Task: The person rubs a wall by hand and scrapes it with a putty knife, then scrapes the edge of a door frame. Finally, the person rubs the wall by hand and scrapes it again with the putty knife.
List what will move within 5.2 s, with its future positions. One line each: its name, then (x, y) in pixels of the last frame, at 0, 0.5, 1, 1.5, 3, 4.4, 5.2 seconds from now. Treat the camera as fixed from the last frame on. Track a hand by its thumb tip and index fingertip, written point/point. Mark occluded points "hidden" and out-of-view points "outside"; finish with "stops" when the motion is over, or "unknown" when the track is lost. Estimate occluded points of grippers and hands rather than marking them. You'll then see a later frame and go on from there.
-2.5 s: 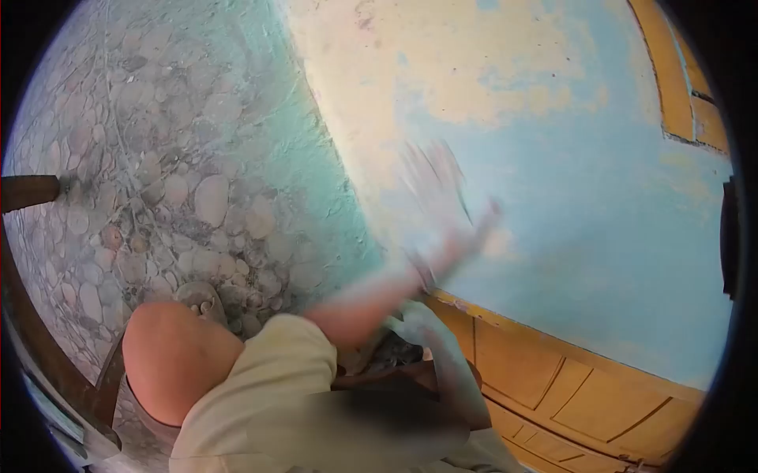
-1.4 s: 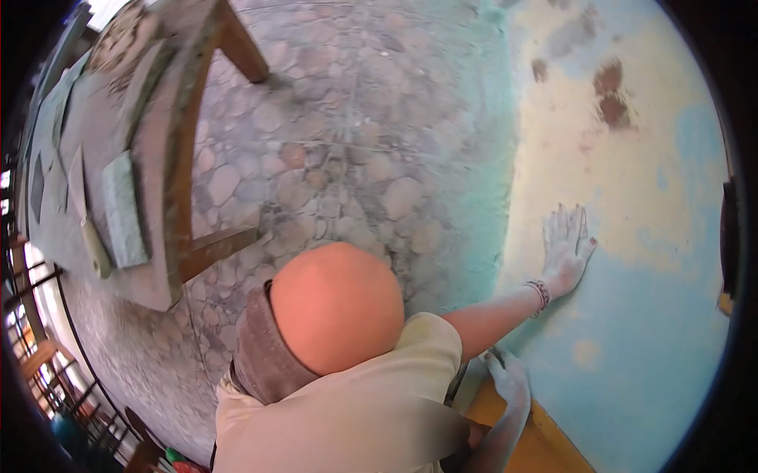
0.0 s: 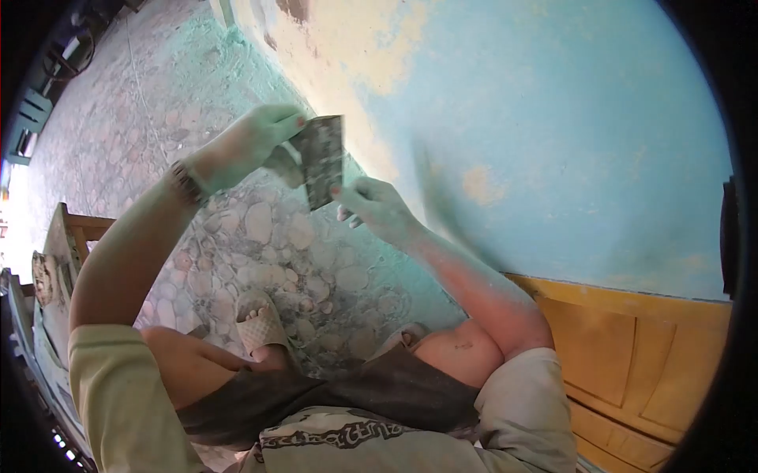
folded sandpaper piece: (322, 161) (336, 179) (371, 148) (329, 197) (463, 228) (466, 189) (393, 156)
putty knife with pale handle: hidden hidden hidden (76, 387) (394, 166) (375, 148) (77, 62)
left hand: (306, 115)/(310, 137) (69, 267)/(64, 257) (85, 373)/(98, 395) (68, 375)/(80, 389) (410, 178)/(390, 151) (403, 169)/(365, 126) unknown
right hand: (333, 194)/(345, 208) (340, 185)/(354, 196) (370, 173)/(376, 182) (349, 208)/(347, 211) (503, 230)/(489, 226) (510, 199)/(500, 192) (443, 168)/(437, 156)

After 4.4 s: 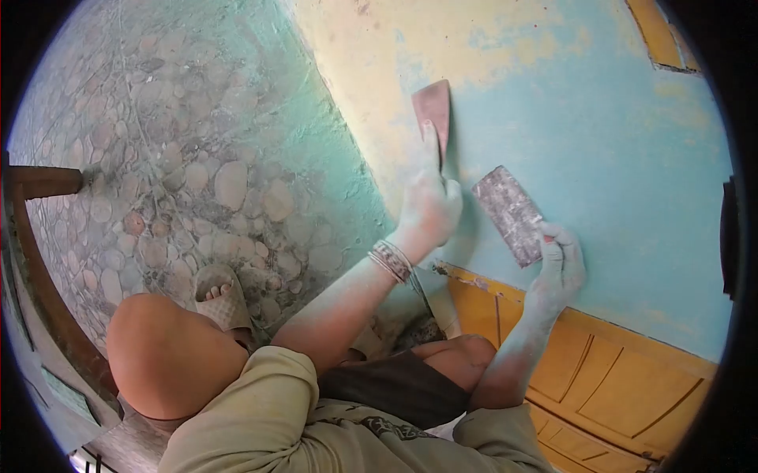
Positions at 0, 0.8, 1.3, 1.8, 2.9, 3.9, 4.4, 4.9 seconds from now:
folded sandpaper piece: (512, 215) (485, 178) (411, 90) (568, 91) (615, 55) outside outside outside
right hand: (549, 237)/(542, 229) (524, 204)/(518, 189) (462, 132)/(446, 113) (568, 160)/(534, 116) (645, 282)/(659, 273) (627, 280)/(635, 264) (622, 281)/(628, 263) (623, 274)/(630, 261)

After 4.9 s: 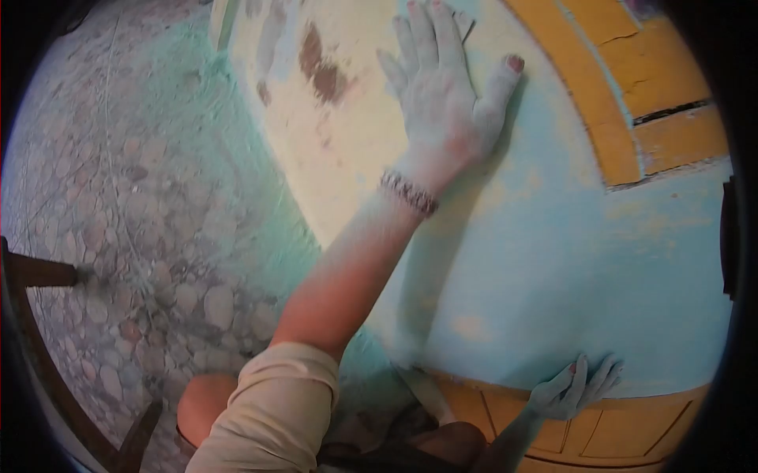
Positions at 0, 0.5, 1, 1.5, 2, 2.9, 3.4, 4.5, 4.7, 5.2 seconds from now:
folded sandpaper piece: (448, 35) (326, 200) (308, 167) (312, 150) (291, 147) (262, 122) (270, 125) (260, 116) (264, 121) (255, 100)
left hand: (531, 96)/(446, 11) (363, 207)/(328, 190) (338, 154)/(309, 152) (342, 131)/(300, 133) (322, 132)/(287, 129) (274, 107)/(263, 113) (281, 130)/(277, 124) (280, 107)/(258, 104) (283, 108)/(261, 108) (268, 105)/(258, 104)
right hand: (579, 367)/(586, 353) (577, 366)/(587, 351) (580, 365)/(589, 350) (577, 365)/(586, 352) (573, 359)/(587, 347) (567, 351)/(583, 352) (560, 338)/(575, 339) (547, 313)/(563, 315) stops

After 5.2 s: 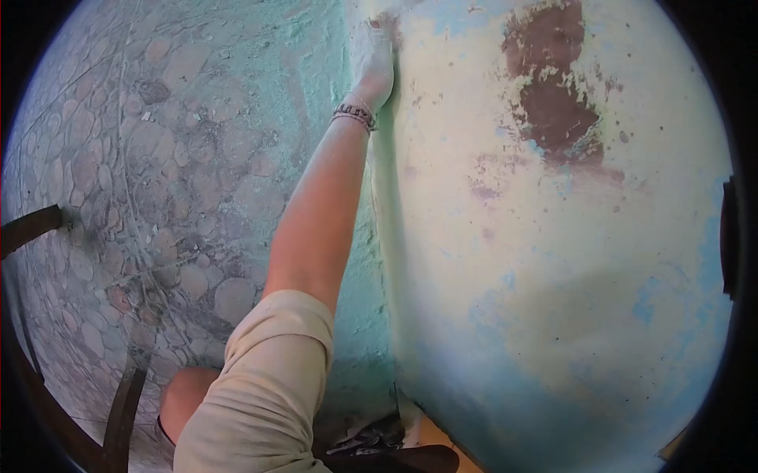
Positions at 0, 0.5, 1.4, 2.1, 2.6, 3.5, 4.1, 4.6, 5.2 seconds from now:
folded sandpaper piece: (372, 35) (377, 46) (406, 241) (397, 264) (410, 329) (414, 345) (435, 398) (454, 403) (446, 418)
left hand: (394, 56)/(372, 43) (385, 41)/(376, 34) (442, 278)/(406, 219) (433, 286)/(404, 243) (435, 334)/(409, 301) (448, 359)/(415, 324) (456, 401)/(441, 376) (473, 412)/(457, 387) (465, 423)/(444, 400)
right hand: (560, 461)/(570, 468) (559, 467)/outside outside outside outside outside outside outside outside/(530, 468)

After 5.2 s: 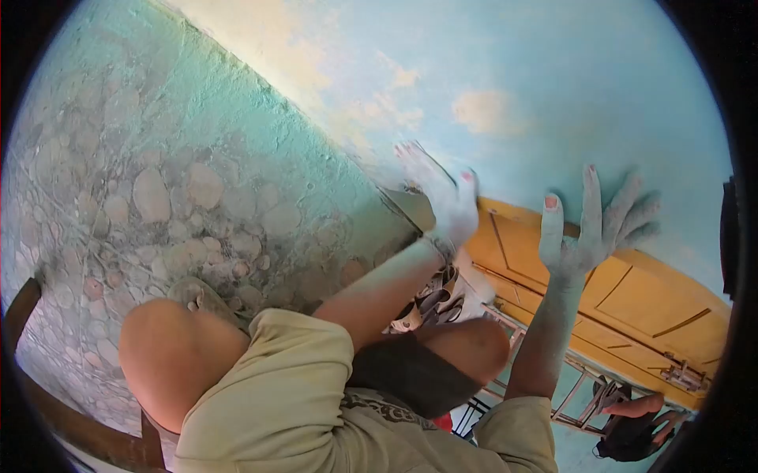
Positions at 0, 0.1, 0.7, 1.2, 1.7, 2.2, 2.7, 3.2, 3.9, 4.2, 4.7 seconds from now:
folded sandpaper piece: (422, 163) (390, 142) (336, 131) (359, 150) (368, 164) (370, 169) (369, 170) (404, 185) (435, 138) (35, 275) outside
left hand: (453, 160)/(400, 140) (430, 142)/(375, 126) (358, 118)/(324, 110) (391, 154)/(351, 140) (398, 169)/(361, 158) (401, 168)/(358, 158) (395, 166)/(356, 158) (421, 192)/(397, 179) (434, 105)/(417, 105) (47, 254)/(64, 292) unknown
right hand: (553, 196)/(586, 162) (560, 209)/(587, 176) (501, 228)/(513, 199) (533, 234)/(533, 222) (533, 268)/(532, 257) (524, 312)/(526, 288) (534, 322)/(527, 284) (504, 299)/(508, 279) (468, 254)/(462, 220) (441, 264)/(434, 226) (419, 244)/(409, 210)

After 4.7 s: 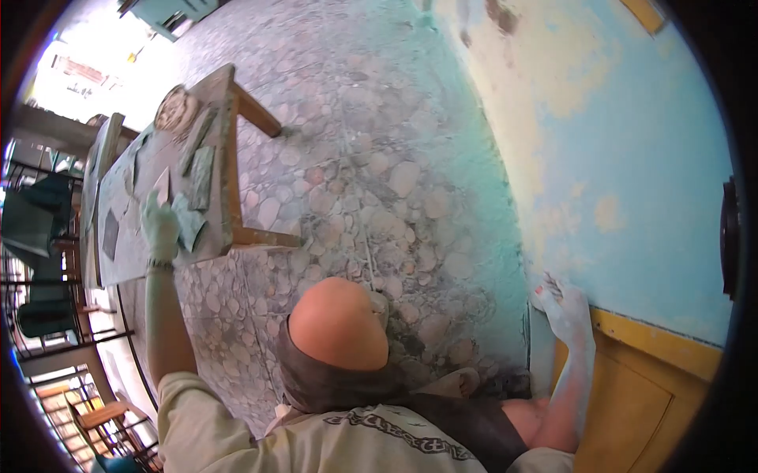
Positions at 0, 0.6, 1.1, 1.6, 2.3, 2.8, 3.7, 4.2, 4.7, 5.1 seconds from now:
putty knife with pale handle: (162, 196) (158, 152) (547, 284) (531, 325) (549, 326) (544, 328) stops
left hand: (162, 204)/(157, 190) (169, 163)/(166, 172) (546, 284)/(548, 289) (536, 331)/(532, 334) (552, 330)/(553, 307) (548, 329)/(548, 310) (545, 330)/(548, 317) (541, 335)/(543, 318) stops
right hand: (543, 291)/(548, 272) (530, 300)/(536, 274) (542, 316)/(545, 302) (530, 355)/(533, 349) (550, 347)/(549, 335) (546, 347)/(546, 335) (543, 342)/(542, 334) (540, 346)/(538, 338) (545, 347)/(543, 338) (539, 343)/(538, 336)

